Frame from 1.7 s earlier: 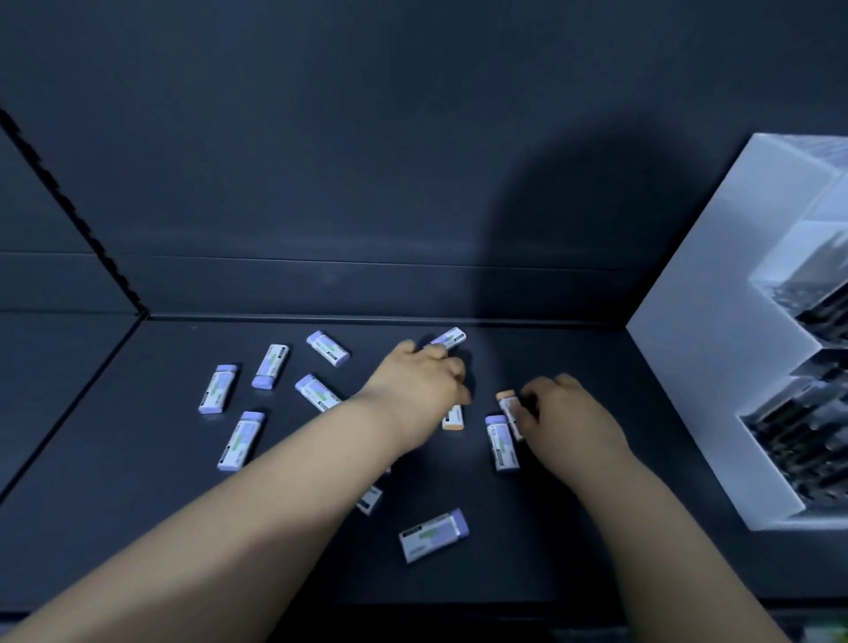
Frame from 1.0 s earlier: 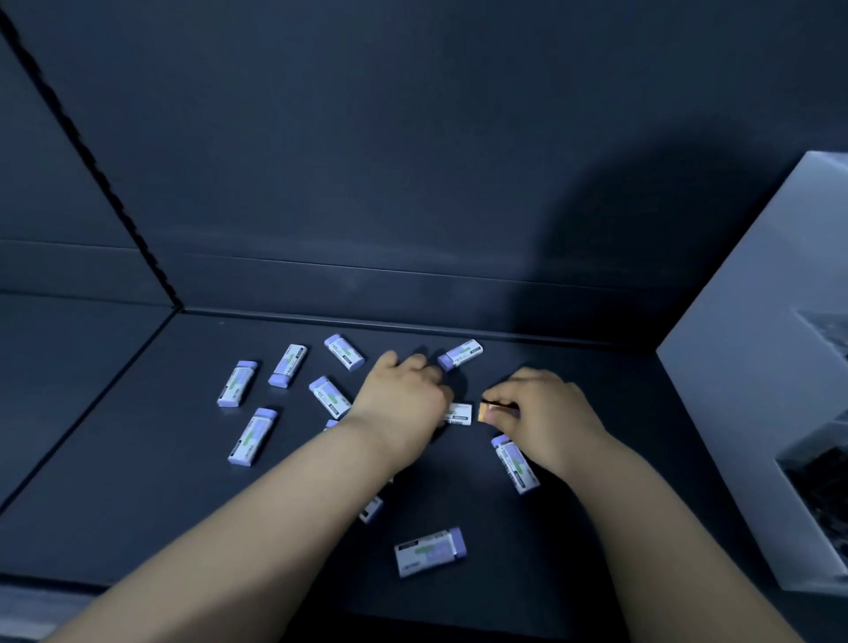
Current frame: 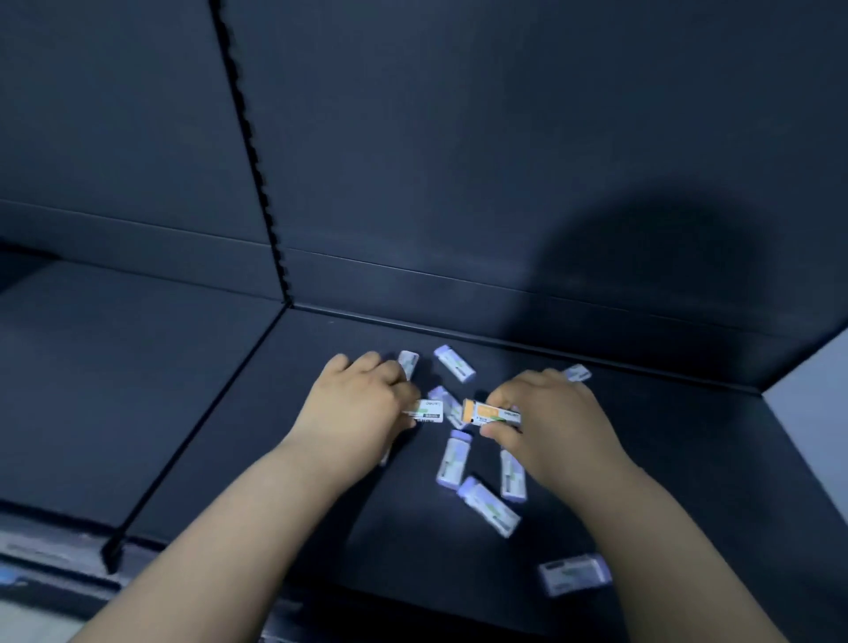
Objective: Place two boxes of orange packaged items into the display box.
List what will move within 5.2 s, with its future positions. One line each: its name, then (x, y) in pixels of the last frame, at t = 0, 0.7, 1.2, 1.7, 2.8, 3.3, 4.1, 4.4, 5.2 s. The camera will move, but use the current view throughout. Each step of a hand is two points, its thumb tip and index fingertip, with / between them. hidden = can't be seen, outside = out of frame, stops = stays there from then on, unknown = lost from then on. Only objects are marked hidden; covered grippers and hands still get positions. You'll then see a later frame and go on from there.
orange eraser pack: (424, 411) (147, 377) (18, 353) outside outside outside outside stops
orange eraser pack: (492, 415) (226, 393) (123, 367) outside outside outside outside outside outside
left hand: (400, 443)/(404, 422) (138, 412)/(146, 381) (17, 371)/(45, 365) outside outside outside outside outside outside
right hand: (474, 412)/(479, 398) (194, 384)/(217, 367) (87, 363)/(109, 347) outside outside outside outside outside outside

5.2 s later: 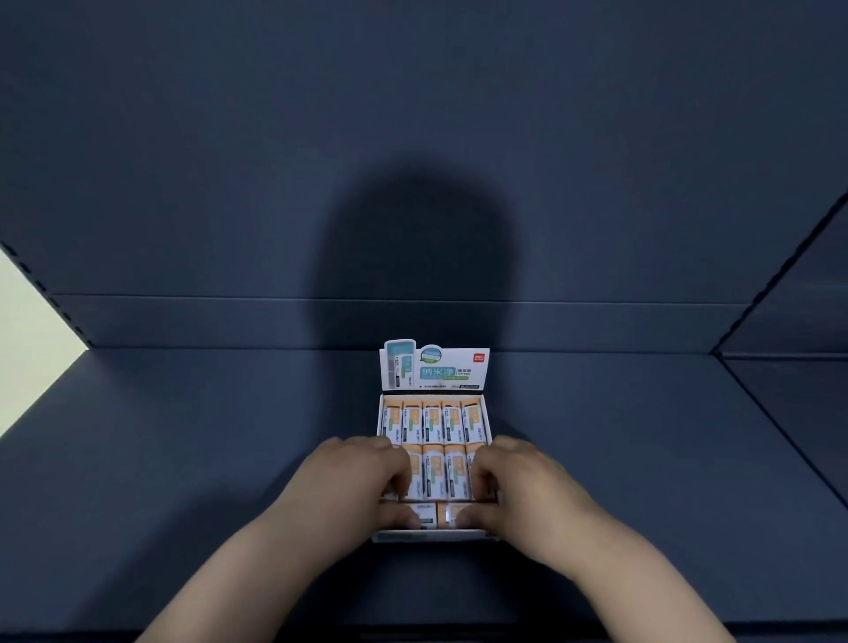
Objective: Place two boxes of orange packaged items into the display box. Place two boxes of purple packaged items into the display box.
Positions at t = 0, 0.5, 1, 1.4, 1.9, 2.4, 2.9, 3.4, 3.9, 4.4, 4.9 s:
left hand: (428, 508)/(411, 479) (439, 446)/(437, 414) (458, 453)/(442, 432) (515, 470)/(498, 439) (709, 556)/(680, 500) outside outside outside outside outside outside
right hand: (450, 513)/(480, 493) (461, 451)/(463, 402) (516, 451)/(518, 387) (559, 458)/(568, 389) (794, 520)/(795, 439) outside outside outside outside outside outside

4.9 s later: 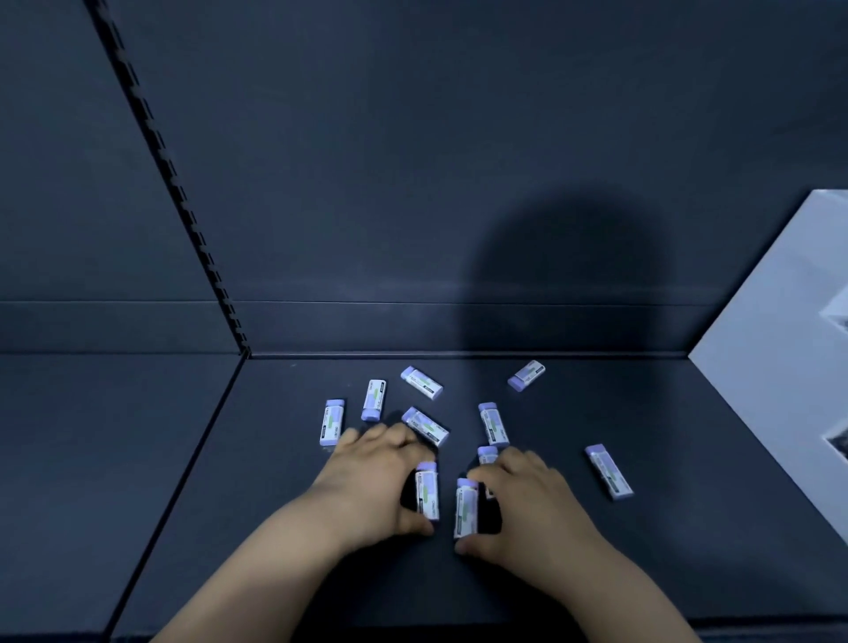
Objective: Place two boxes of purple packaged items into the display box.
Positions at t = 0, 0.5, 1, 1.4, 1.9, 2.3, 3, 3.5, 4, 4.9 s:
purple eraser pack: (427, 491) (383, 468) (129, 454) (79, 451) (28, 459) outside outside outside hidden hidden
purple eraser pack: (466, 508) (430, 464) (194, 434) (97, 432) (42, 438) outside outside outside outside outside
left hand: (444, 513)/(448, 438) (393, 520)/(386, 436) (115, 502)/(116, 423) (60, 507)/(56, 416) (15, 523)/(3, 421) outside outside outside outside (31, 600)/(82, 506)
right hand: (446, 537)/(453, 468) (413, 498)/(417, 421) (154, 469)/(190, 381) (43, 472)/(86, 373) outside/(23, 375) outside outside outside outside (74, 575)/(147, 474)

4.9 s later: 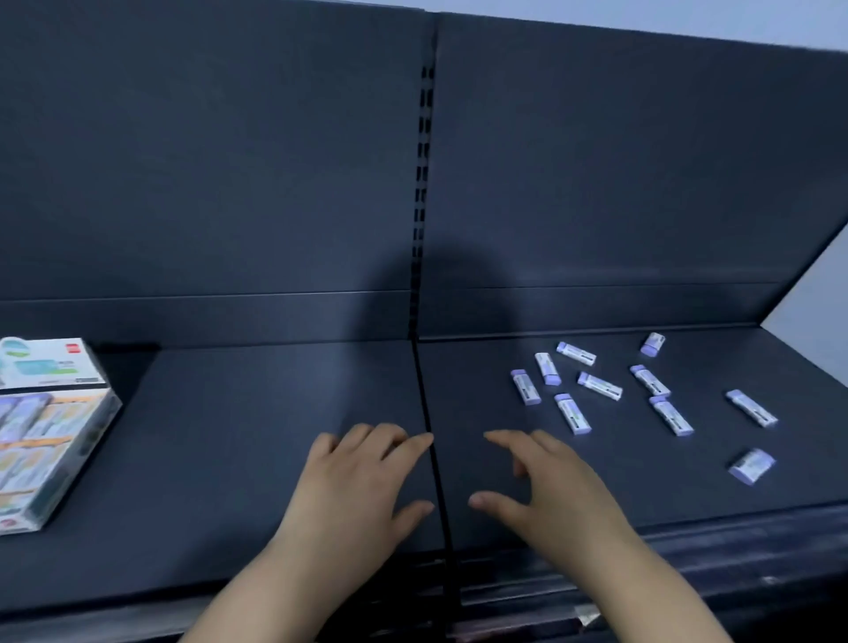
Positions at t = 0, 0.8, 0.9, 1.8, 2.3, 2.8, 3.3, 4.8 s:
purple eraser pack: (525, 386) (525, 386) (525, 386) (523, 391) (415, 393) (140, 443) outside outside
purple eraser pack: (572, 414) (572, 414) (572, 414) (571, 411) (449, 397) (200, 427) (35, 427) (57, 417)
left hand: (426, 514)/(421, 446) (517, 451)/(510, 387) (533, 432)/(524, 370) (544, 400)/(520, 357) (439, 409)/(420, 350) (134, 503)/(129, 424) outside (99, 490)/(145, 402)
right hand: (465, 489)/(475, 416) (575, 456)/(582, 402) (581, 448)/(585, 395) (570, 431)/(552, 383) (445, 424)/(436, 366) (176, 460)/(191, 389) outside/(21, 382) (193, 454)/(248, 389)

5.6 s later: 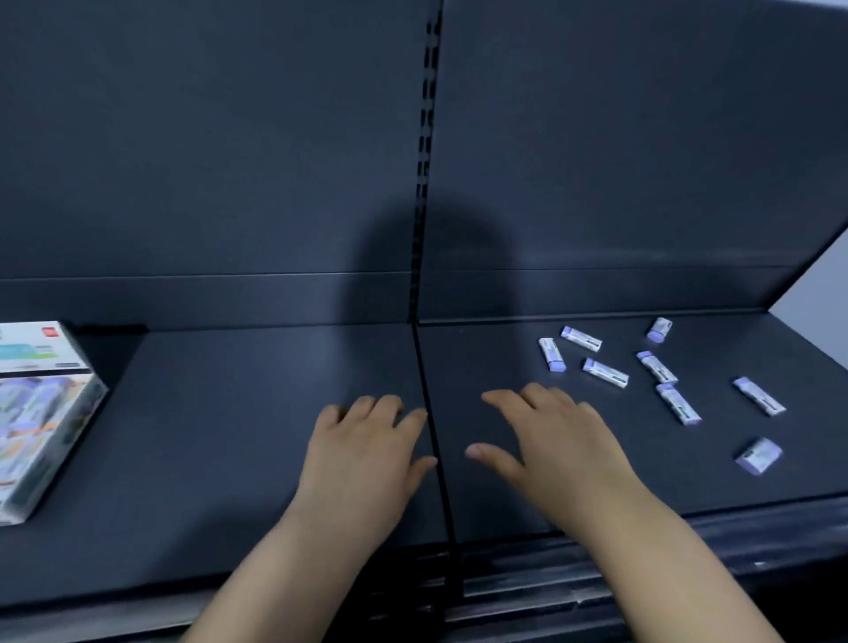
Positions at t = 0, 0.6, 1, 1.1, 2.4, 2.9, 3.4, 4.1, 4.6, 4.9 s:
purple eraser pack: (678, 404) (678, 404) hidden hidden (695, 397) (707, 407) (663, 416) (346, 475) (217, 475) outside
purple eraser pack: (656, 367) (656, 367) (656, 367) (657, 367) (668, 363) (692, 384) (689, 396) (374, 467) (231, 452) outside
left hand: (438, 467)/(425, 414) (478, 444)/(476, 377) (635, 387)/(617, 331) (655, 411)/(629, 361) (699, 407)/(667, 360) (724, 430)/(669, 398) (657, 462)/(627, 393) (359, 541)/(335, 442) (254, 536)/(233, 435) (44, 539)/(28, 440)
right hand: (462, 431)/(476, 369) (492, 446)/(501, 388) (641, 389)/(628, 343) (676, 378)/(660, 336) (661, 381)/(636, 349) (673, 397)/(658, 365) (662, 422)/(643, 373) (369, 501)/(352, 424) (249, 491)/(228, 411) (25, 497)/(12, 414)

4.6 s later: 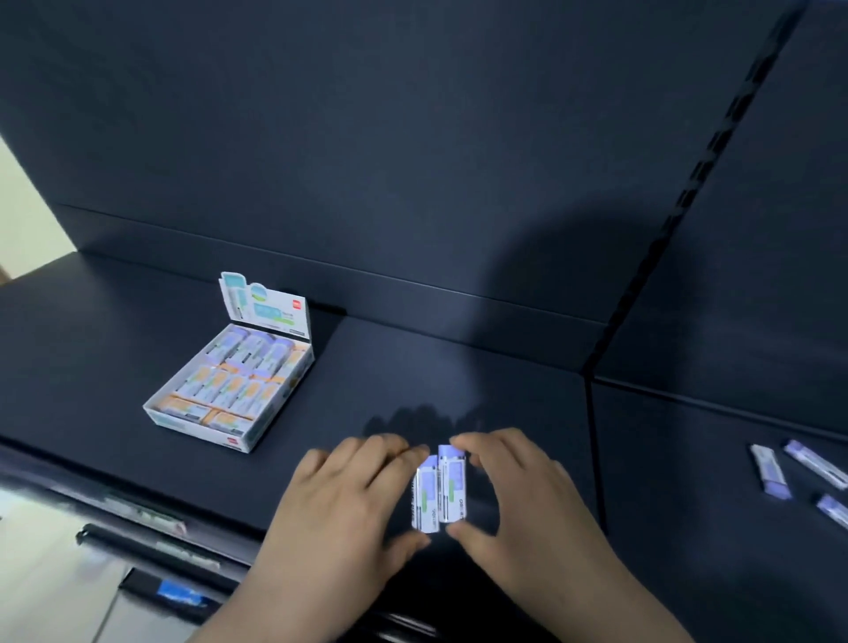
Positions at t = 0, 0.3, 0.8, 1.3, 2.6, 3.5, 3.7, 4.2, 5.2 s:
purple eraser pack: (425, 495) (229, 412) (143, 351) (142, 337) (213, 381) hidden hidden hidden hidden
purple eraser pack: (452, 484) (249, 409) (155, 348) (155, 340) (233, 387) hidden hidden hidden hidden
left hand: (426, 557)/(428, 452) (268, 479)/(276, 394) (170, 424)/(196, 355) (186, 405)/(214, 333) (503, 572)/(497, 497) (722, 628)/(727, 541) outside/(780, 590) outside outside
right hand: (435, 514)/(434, 430) (269, 443)/(276, 372) (186, 387)/(215, 328) (206, 379)/(243, 315) (532, 523)/(548, 442) (747, 624)/(773, 536) outside outside outside

